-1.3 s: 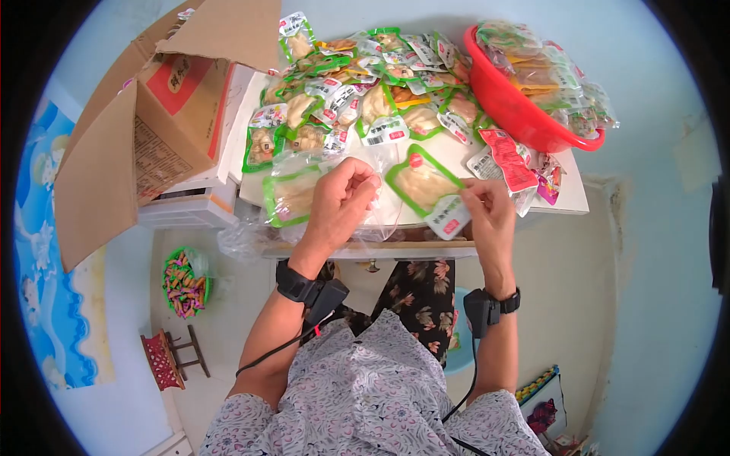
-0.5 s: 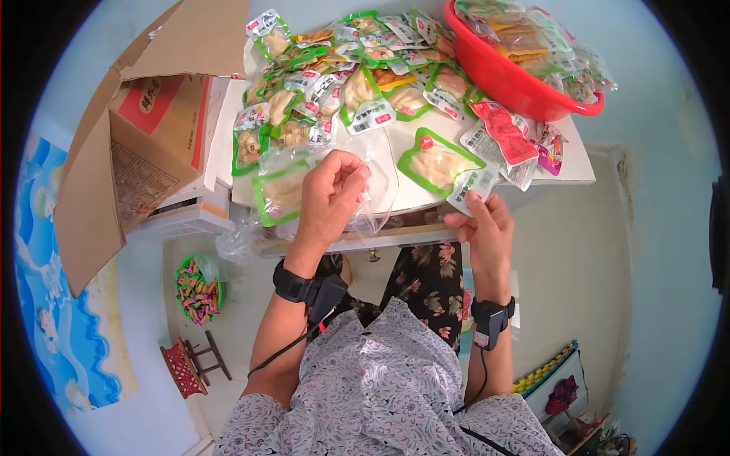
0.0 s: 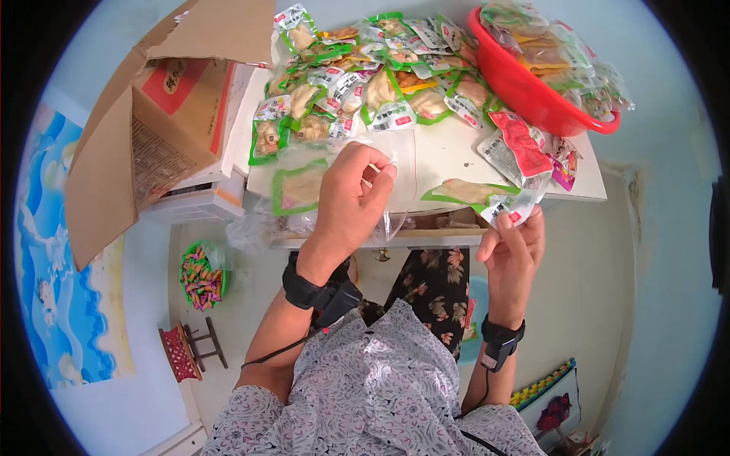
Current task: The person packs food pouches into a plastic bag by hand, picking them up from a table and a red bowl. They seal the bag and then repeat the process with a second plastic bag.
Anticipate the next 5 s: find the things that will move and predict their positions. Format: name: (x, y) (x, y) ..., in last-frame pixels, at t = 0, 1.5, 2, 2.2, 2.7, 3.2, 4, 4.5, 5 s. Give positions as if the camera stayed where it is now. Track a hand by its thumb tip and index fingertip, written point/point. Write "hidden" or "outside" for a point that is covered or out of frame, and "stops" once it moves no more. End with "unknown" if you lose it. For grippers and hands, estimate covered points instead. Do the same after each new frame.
clear plastic bag: (340, 186) (358, 171) (361, 164) (368, 170) (369, 167) (372, 167) (365, 153) (380, 165) (379, 170)
green-edged food pouch: (484, 198) (357, 148) (355, 140) (366, 141) (361, 144) (367, 143) (363, 139) (373, 146) (372, 148)
green-edged food pouch: (308, 97) (308, 97) (308, 97) (308, 97) (308, 97) (339, 120) (422, 190) (493, 196) (504, 200)
left hand: (390, 171)/(384, 170) (312, 182)/(289, 145) (311, 183)/(295, 132) (350, 191)/(355, 154) (323, 133)/(306, 106) (305, 89)/(299, 76) (412, 200)/(421, 128) (440, 206)/(421, 179) (451, 220)/(422, 191)
right hand: (506, 215)/(508, 208) (393, 170)/(407, 176) (397, 162)/(402, 162) (395, 164)/(399, 156) (448, 158)/(441, 154) (438, 165)/(429, 159) (448, 173)/(443, 168) (522, 201)/(516, 198) (532, 207)/(529, 210)

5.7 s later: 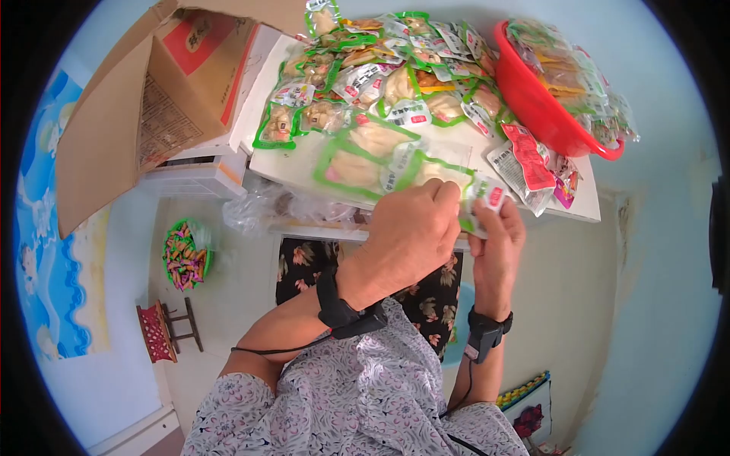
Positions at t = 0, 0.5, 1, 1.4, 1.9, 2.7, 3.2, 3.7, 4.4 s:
clear plastic bag: (394, 165) (387, 175) (389, 172) (390, 170) (387, 163) (424, 155) stops
green-edged food pouch: (382, 141) (375, 140) (379, 138) (379, 137) (374, 136) (398, 128) (398, 128) (398, 128) (409, 132)
green-edged food pouch: (459, 189) (390, 187) (382, 181) (385, 180) (380, 178) (419, 154) (419, 154) (419, 154) (403, 168)
green-edged food pouch: (403, 95) (403, 95) (403, 95) (403, 95) (404, 96) (512, 155) (420, 202) (526, 197) (479, 191)
left hand: (453, 210)/(449, 204) (336, 162)/(313, 126) (362, 184)/(350, 141) (361, 188)/(354, 148) (388, 212)/(358, 152) (400, 194)/(408, 166) (408, 202)/(412, 168) (461, 194)/(451, 147) (458, 184)/(460, 180)
right hand: (481, 203)/(479, 196) (421, 201)/(420, 189) (434, 177)/(432, 176) (441, 105)/(453, 108) (413, 109)/(430, 107) (535, 189)/(544, 197) (498, 231)/(495, 211) (551, 219)/(549, 212) (505, 195)/(497, 188)

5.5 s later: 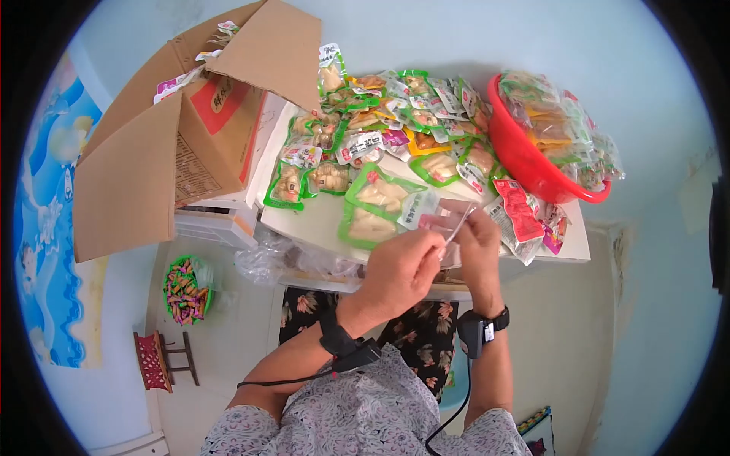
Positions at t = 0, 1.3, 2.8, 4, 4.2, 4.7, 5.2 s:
clear plastic bag: (401, 214) (400, 216) (419, 228) (399, 228) (407, 235) (401, 227) (408, 217)
green-edged food pouch: (374, 227) (372, 227) (389, 236) hidden hidden hidden hidden
green-edged food pouch: (395, 198) (391, 200) (415, 209) (383, 199) (390, 198) (392, 191) (393, 187)
green-edged food pouch: (447, 170) (440, 174) (497, 263) (397, 236) (399, 243) (388, 231) (390, 223)
left hand: (440, 252)/(440, 246) (423, 262)/(422, 258) (468, 259)/(458, 232) (450, 277)/(451, 258) (382, 264)/(358, 201) (386, 259)/(358, 194) (385, 253)/(369, 200)
right hand: (454, 214)/(449, 201) (449, 186)/(451, 170) (517, 276)/(513, 265) (444, 245)/(436, 245) (438, 246)/(439, 259) (428, 229)/(433, 240) (490, 187)/(484, 201)

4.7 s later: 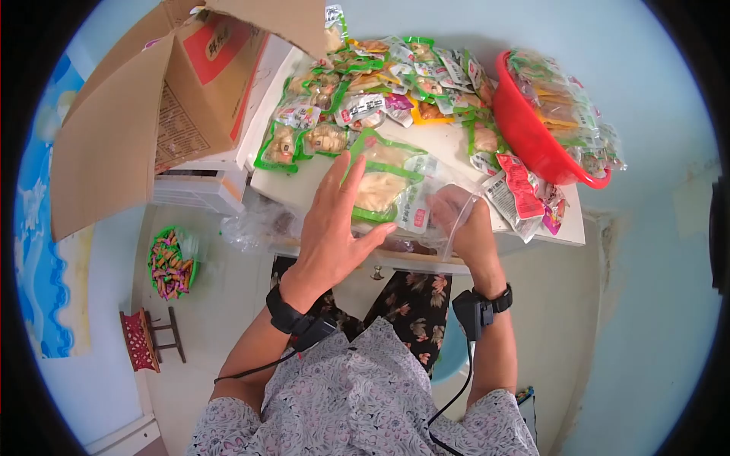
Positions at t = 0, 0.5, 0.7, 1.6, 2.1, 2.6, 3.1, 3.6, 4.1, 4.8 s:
clear plastic bag: (404, 194) (412, 184) (411, 182) (399, 180) (410, 174) (410, 174) (410, 174) (413, 182) (412, 183) (411, 189)
green-edged food pouch: (390, 197) (393, 189) (392, 189) (380, 191) (393, 193) (409, 196) (409, 196) (404, 197) (406, 200) (377, 201)
green-edged food pouch: (372, 82) (372, 82) (372, 82) (386, 71) (424, 198) (493, 215) (518, 226) (480, 226) (480, 213) (426, 174)
left hand: (387, 227)/(361, 156) (386, 221)/(372, 163) (386, 222)/(370, 164) (382, 217)/(360, 161) (407, 190)/(408, 163) (425, 201)/(438, 196) (447, 210)/(438, 176) (457, 229)/(460, 196) (461, 210)/(484, 191) (476, 251)/(497, 235)
right hand: (432, 198)/(435, 209) (501, 159)/(492, 173) (467, 120)/(464, 130) (425, 77)/(424, 71) (466, 238)/(472, 229) (500, 252)/(503, 239) (530, 246)/(523, 241) (499, 238)/(489, 228) (496, 215)/(486, 210) (455, 187)/(450, 189)

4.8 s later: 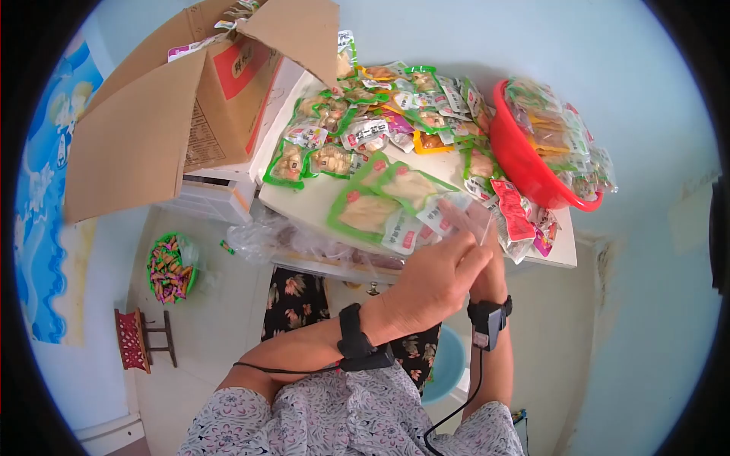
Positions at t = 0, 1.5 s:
clear plastic bag: (408, 210) (407, 167)
green-edged food pouch: (376, 218) (384, 200)
green-edged food pouch: (422, 196) (389, 152)
left hand: (466, 267)/(485, 252) (362, 230)/(345, 181)
right hand: (448, 208)/(444, 210) (450, 164)/(449, 112)

